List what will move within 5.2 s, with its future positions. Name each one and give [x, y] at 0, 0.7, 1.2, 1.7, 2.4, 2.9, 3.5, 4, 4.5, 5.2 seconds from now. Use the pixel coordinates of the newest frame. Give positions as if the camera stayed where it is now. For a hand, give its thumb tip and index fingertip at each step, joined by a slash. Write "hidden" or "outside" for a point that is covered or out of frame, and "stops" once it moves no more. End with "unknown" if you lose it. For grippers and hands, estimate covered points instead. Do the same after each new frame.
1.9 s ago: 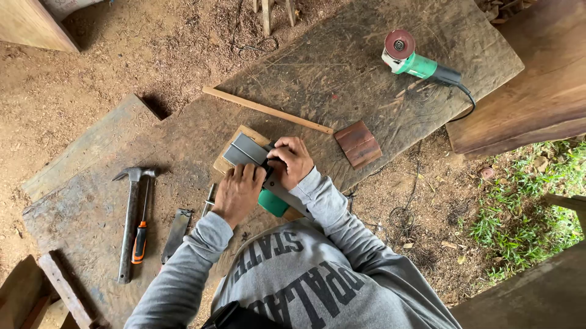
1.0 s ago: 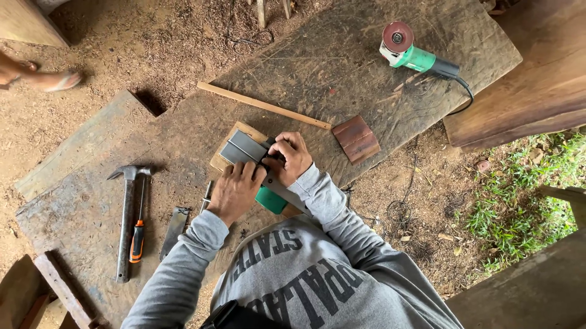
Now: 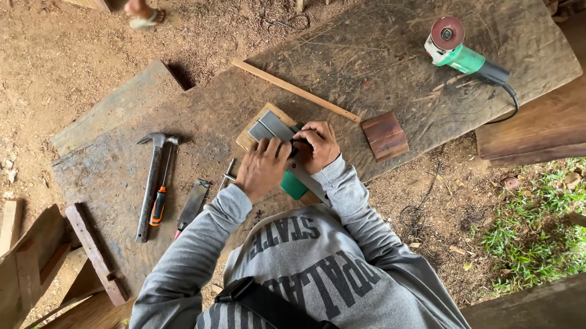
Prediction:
green and silver electric planer: [289, 158] [288, 161] [290, 158] [290, 158] [282, 157] [282, 157] [278, 159] [299, 160] [303, 153] [283, 165]
black three-hole clamp plate: hidden hidden hidden hidden [253, 157] [202, 166] stops
metal planer blade with slotted holder: hidden hidden hidden hidden hidden hidden [267, 155] hidden hidden [199, 240]
left hand: [292, 161]/[286, 147] [284, 157]/[283, 151] [278, 167]/[279, 157] [287, 164]/[279, 159] [247, 160]/[240, 154] [195, 165]/[189, 166] [245, 185]/[244, 176] [293, 165]/[290, 164] [291, 159]/[285, 147] [198, 246]/[196, 243]
right hand: [300, 145]/[298, 137] [299, 149]/[298, 140] [296, 146]/[298, 139] [299, 144]/[297, 139] [267, 146]/[266, 141] [210, 151]/[211, 148] [284, 137]/[281, 123] [304, 135]/[303, 128] [309, 126]/[304, 123] [241, 222]/[222, 207]

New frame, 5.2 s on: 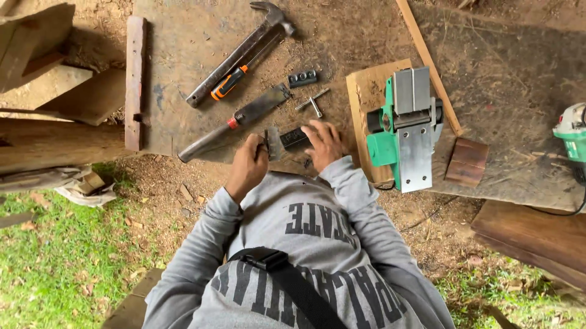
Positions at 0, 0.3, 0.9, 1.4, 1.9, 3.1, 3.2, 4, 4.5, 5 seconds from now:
black blade-setting gauge block: [295, 138] [300, 138] [318, 163] [321, 155] [314, 155] [326, 151] [326, 151] [330, 144] [338, 139] [338, 139]
metal planer blade with slotted holder: [273, 143] [265, 136] [282, 124] [302, 135] [299, 145] [301, 140] [301, 140] hidden hidden hidden
left hand: [262, 148]/[261, 144] [257, 139]/[257, 136] [277, 121]/[283, 122] [285, 155]/[301, 138] [286, 167]/[314, 121] [290, 161]/[310, 118] [288, 164]/[311, 116] [311, 162]/[321, 110] [320, 154]/[329, 111] [320, 153]/[329, 110]
right hand: [306, 151]/[304, 126] [303, 148]/[306, 128] [327, 150]/[323, 140] [307, 157]/[325, 131] [314, 159]/[322, 140] [313, 149]/[325, 141] [314, 148]/[325, 141] [334, 145]/[316, 138] [347, 138]/[328, 127] [345, 138]/[326, 125]

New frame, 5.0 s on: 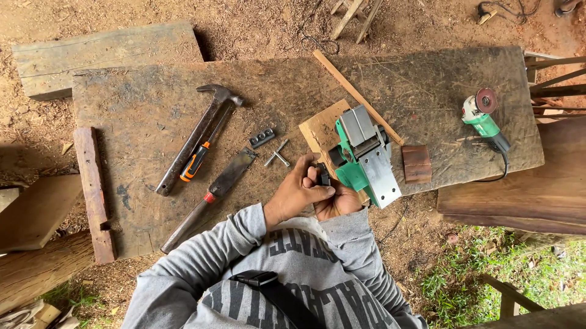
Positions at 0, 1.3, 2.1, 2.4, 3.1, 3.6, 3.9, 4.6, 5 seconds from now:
black blade-setting gauge block: [323, 175] [337, 188] [297, 190] [286, 190] [285, 191] [283, 189] [283, 190] stops
metal planer blade with slotted holder: hidden hidden [295, 187] [286, 186] [283, 189] [282, 187] [281, 188] stops
orange and black screwdriver: [200, 154] [200, 154] [200, 154] [200, 154] [205, 153] [236, 199] [262, 209] [271, 206] [276, 205]
left hand: [330, 194]/[318, 156] [323, 185]/[315, 160] [295, 206]/[287, 181] [279, 202]/[274, 183] [216, 170]/[201, 159] [244, 203]/[242, 189] [272, 211]/[273, 199] [281, 211]/[282, 197] [285, 210]/[286, 197]
right hand: [336, 174]/[318, 169] [329, 189]/[336, 176] [301, 191]/[302, 190] [296, 203]/[298, 189] [287, 198]/[289, 191] [288, 196]/[288, 189] [286, 197]/[289, 191] [286, 197]/[287, 190] [285, 200]/[285, 193]

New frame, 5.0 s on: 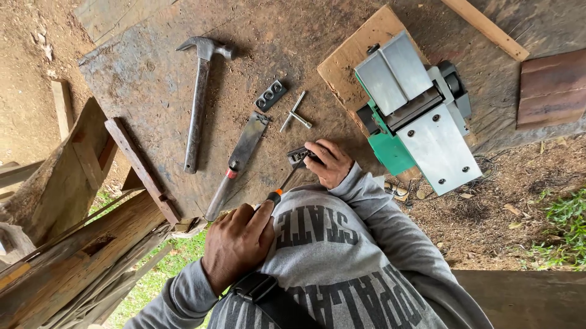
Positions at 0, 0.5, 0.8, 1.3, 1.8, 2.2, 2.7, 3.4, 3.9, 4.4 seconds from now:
orange and black screwdriver: [271, 201] [272, 197] [275, 193] [278, 195] [270, 199] [260, 200] [258, 204] [257, 202] [265, 201] [259, 205]
left hand: [269, 221]/[269, 204] [271, 216]/[273, 205] [274, 212]/[280, 190] [288, 208]/[290, 198] [279, 205]/[275, 194] [266, 213]/[271, 190] [258, 222]/[268, 196] [251, 221]/[268, 199] [272, 219]/[276, 195] [270, 224]/[259, 196]

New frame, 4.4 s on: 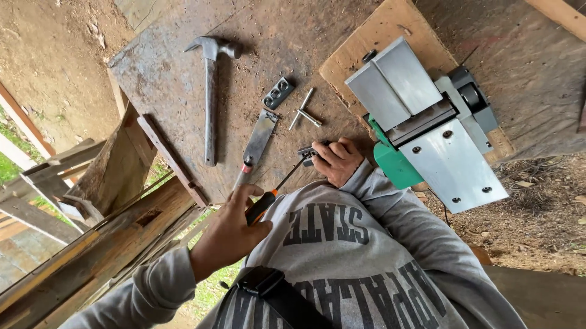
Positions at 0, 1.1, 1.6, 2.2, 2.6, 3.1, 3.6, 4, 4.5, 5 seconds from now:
orange and black screwdriver: [266, 201] [273, 191] [278, 187] [275, 180] [276, 193] [276, 194] [279, 192] [278, 186] stops
left hand: [270, 223]/[261, 194] [263, 215]/[279, 196] [267, 216]/[282, 189] [264, 209]/[269, 193] [270, 218]/[276, 189] [269, 220]/[274, 191] [272, 219]/[279, 191] [265, 212]/[278, 192] [269, 208]/[279, 194] [276, 211]/[283, 187]

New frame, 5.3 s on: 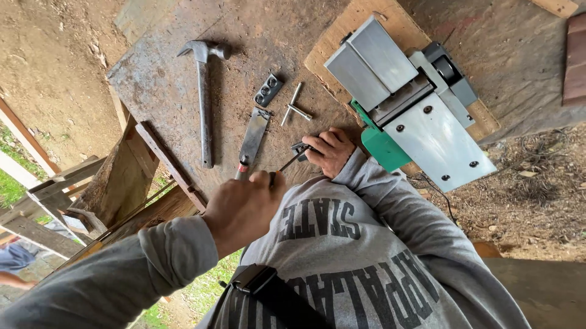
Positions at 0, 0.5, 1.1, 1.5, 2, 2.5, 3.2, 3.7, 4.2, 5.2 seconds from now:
black blade-setting gauge block: [304, 150] [303, 150] [304, 153] [305, 157] [310, 163] [290, 186] [296, 181] [294, 208] [294, 205] [316, 172]
metal planer blade with slotted holder: [300, 146] [300, 147] [302, 151] [304, 155] [311, 155] [287, 177] [296, 170] [292, 199] [292, 197] [256, 202]
orange and black screwdriver: [272, 178] [272, 178] [224, 167] [223, 147] [227, 141] stops
left hand: [264, 200]/[272, 175] [264, 197]/[275, 175] [216, 190]/[206, 162] [233, 160]/[211, 146] [309, 176]/[297, 148] [287, 188]/[256, 184] [276, 229]/[254, 176] [266, 245]/[259, 209] [274, 244]/[266, 211] [266, 231]/[242, 205]
right hand: [316, 158]/[312, 153] [315, 160]/[311, 153] [314, 164]/[306, 156] [347, 192]/[351, 182] [312, 179]/[322, 161] [283, 194]/[285, 178] [332, 153]/[313, 153] [308, 185]/[309, 153] [316, 177]/[306, 155] [328, 165]/[323, 144]

